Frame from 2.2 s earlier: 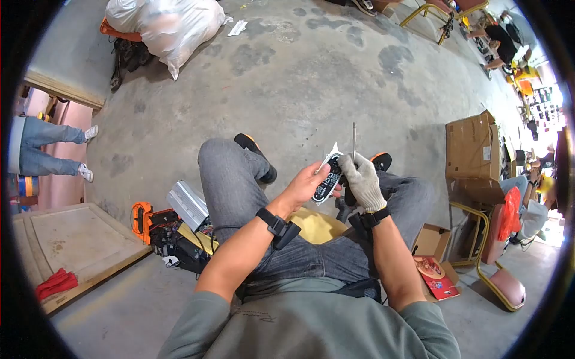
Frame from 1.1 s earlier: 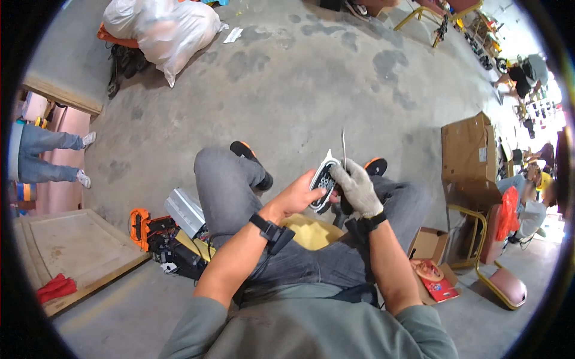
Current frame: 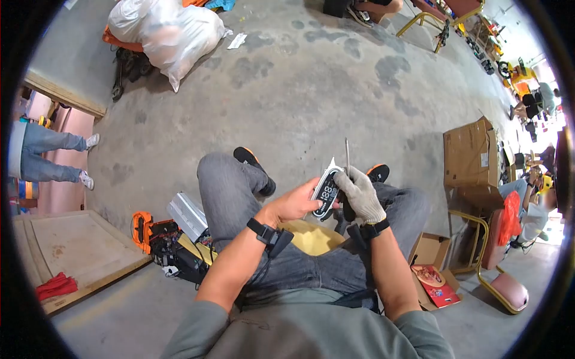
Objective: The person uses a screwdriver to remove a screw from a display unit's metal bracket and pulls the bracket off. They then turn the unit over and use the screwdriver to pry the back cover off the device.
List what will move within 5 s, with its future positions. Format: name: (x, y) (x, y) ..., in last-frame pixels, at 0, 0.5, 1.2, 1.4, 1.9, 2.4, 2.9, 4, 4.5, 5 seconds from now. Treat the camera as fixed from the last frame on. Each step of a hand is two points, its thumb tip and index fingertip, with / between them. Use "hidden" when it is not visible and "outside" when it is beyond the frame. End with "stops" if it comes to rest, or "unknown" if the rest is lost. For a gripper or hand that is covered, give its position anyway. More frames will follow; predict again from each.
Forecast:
black and red screwdriver: (349, 178) (352, 176) (358, 173) (358, 173) (356, 178) (355, 175) (351, 176) (371, 178) (354, 179) (356, 178)
display unit with metal bracket: (326, 191) (330, 186) (332, 180) (333, 181) (331, 183) (330, 183) (328, 186) (318, 179) stops
dark oval plastic cover: (332, 196) (335, 196) (339, 193) (338, 194) (337, 196) (338, 196) (336, 197) (345, 189) (325, 189) (325, 189)
left hand: (327, 201)/(336, 184) (323, 195)/(330, 178) (327, 191)/(325, 194) (326, 196)/(325, 196) (328, 189)/(327, 193) (331, 198)/(334, 194) (330, 188)/(332, 191) (314, 171)/(325, 172) (311, 167)/(335, 177) (310, 167)/(337, 182)
right hand: (338, 173)/(335, 182) (343, 170)/(339, 177) (349, 165)/(344, 172) (349, 165)/(344, 171) (343, 170)/(341, 176) (344, 169)/(340, 174) (342, 171)/(338, 176) (361, 172)/(356, 163) (344, 171)/(339, 167) (343, 170)/(339, 166)

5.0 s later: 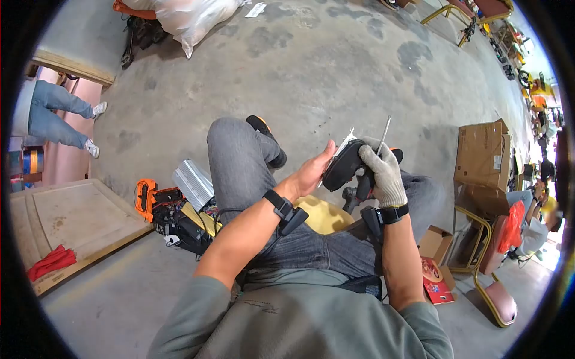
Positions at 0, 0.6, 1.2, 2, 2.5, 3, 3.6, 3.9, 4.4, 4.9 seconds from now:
black and red screwdriver: (376, 158) (377, 155) (377, 162) (376, 161) (369, 153) (372, 143) (331, 171) (326, 171) (352, 153) (339, 145)
display unit with metal bracket: (339, 153) (339, 160) (342, 159) (345, 166) (340, 160) (321, 141) (308, 137) (307, 137) (289, 92) (293, 89)
dark oval plastic cover: (343, 165) (344, 165) (345, 163) (346, 169) (340, 163) (325, 143) (312, 139) (311, 140) (292, 93) (295, 90)
left hand: (330, 141)/(355, 159) (335, 144)/(356, 160) (347, 164)/(352, 155) (350, 172)/(357, 163) (351, 162)/(354, 155) (331, 137)/(338, 131) (316, 128)/(321, 123) (316, 129)/(319, 126) (297, 86)/(302, 83) (301, 82)/(304, 85)
right hand: (364, 148)/(360, 143) (363, 147)/(361, 143) (373, 142)/(365, 144) (363, 152)/(358, 151) (352, 143)/(351, 144) (358, 126)/(353, 131) (317, 155)/(314, 157) (320, 149)/(312, 149) (349, 140)/(347, 143) (339, 149)/(341, 150)

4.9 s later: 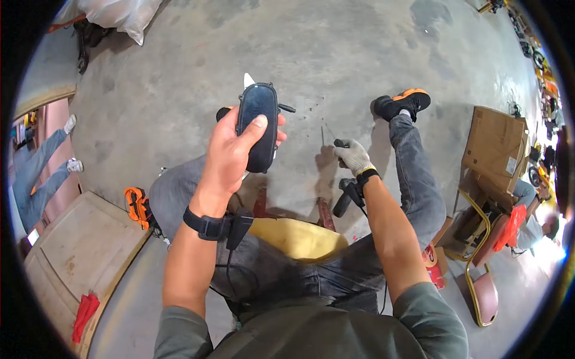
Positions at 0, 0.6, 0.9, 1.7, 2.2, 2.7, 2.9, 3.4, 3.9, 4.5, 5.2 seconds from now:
black and red screwdriver: (334, 143) (338, 142) (336, 138) (350, 149) (357, 247) (343, 257) (344, 255) (348, 248) (358, 224) (372, 213) (362, 211)
display unit with metal bracket: (254, 127) (268, 134) (267, 130) (272, 141) (272, 199) (276, 206) (275, 204) (278, 196) (280, 197) (283, 192) (293, 172)
dark oval plastic cover: (258, 127) (273, 135) (272, 131) (276, 142) (277, 200) (281, 207) (280, 205) (283, 197) (284, 198) (288, 194) (298, 176)
left hand: (265, 115)/(273, 109) (275, 123)/(277, 102) (274, 125)/(282, 108) (289, 138)/(296, 130) (289, 197)/(297, 183) (293, 207)/(299, 200) (293, 204)/(297, 199) (295, 199)/(297, 195) (298, 197)/(298, 196) (294, 196)/(292, 160) (298, 187)/(296, 153)
right hand: (334, 150)/(336, 148) (337, 148)/(339, 146) (335, 144)/(335, 142) (356, 160)/(354, 152) (371, 265)/(363, 242) (359, 275)/(352, 251) (360, 273)/(352, 249) (360, 268)/(360, 243) (390, 239)/(393, 218) (397, 234)/(403, 212) (389, 233)/(396, 209)

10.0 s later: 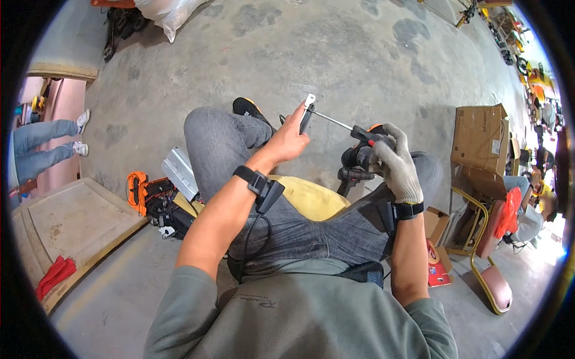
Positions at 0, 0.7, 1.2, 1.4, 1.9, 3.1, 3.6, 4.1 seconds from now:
black and red screwdriver: (355, 131) (354, 132) (354, 133) (355, 131) (354, 132) (387, 98) (343, 92) (336, 99)
display unit with metal bracket: (304, 120) (304, 121) (305, 121) (304, 121) (305, 121) (284, 102) (285, 106) (293, 109)
dark oval plastic cover: (306, 121) (306, 122) (307, 123) (307, 122) (306, 122) (290, 104) (288, 108) (296, 110)
left hand: (303, 137)/(305, 101) (303, 136)/(306, 98) (304, 136)/(305, 100) (304, 137)/(305, 100) (303, 136)/(306, 99) (290, 105)/(288, 95) (290, 107)/(294, 103) (296, 117)/(296, 106)
right hand: (381, 141)/(382, 131) (382, 141)/(384, 128) (385, 138)/(384, 131) (385, 136)/(385, 129) (380, 142)/(382, 131) (403, 108)/(396, 106) (346, 91)/(349, 95) (337, 99)/(343, 102)

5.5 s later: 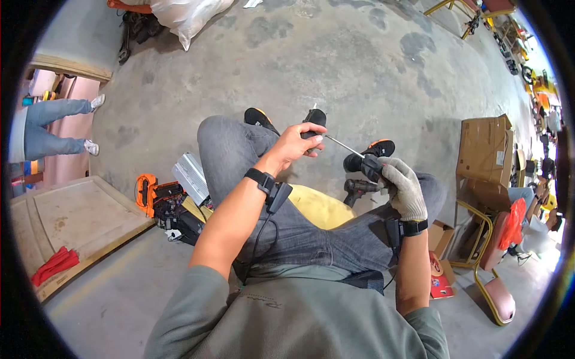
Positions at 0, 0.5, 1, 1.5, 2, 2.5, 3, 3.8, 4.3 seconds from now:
black and red screwdriver: (364, 159) (365, 159) (365, 159) (364, 160) (365, 157) (372, 148) (364, 148) (364, 149) (360, 150)
left hand: (321, 137)/(324, 132) (322, 138)/(324, 136) (322, 137)/(324, 137) (321, 140)/(322, 139) (320, 142)/(321, 141) (315, 144)/(314, 122) (316, 152)/(319, 123) (316, 154)/(321, 120) (313, 152)/(317, 118)
right hand: (387, 166)/(380, 161) (387, 166)/(379, 160) (387, 166)/(379, 160) (386, 165)/(380, 162) (388, 166)/(387, 155) (394, 162)/(393, 150) (386, 162)/(385, 150) stops

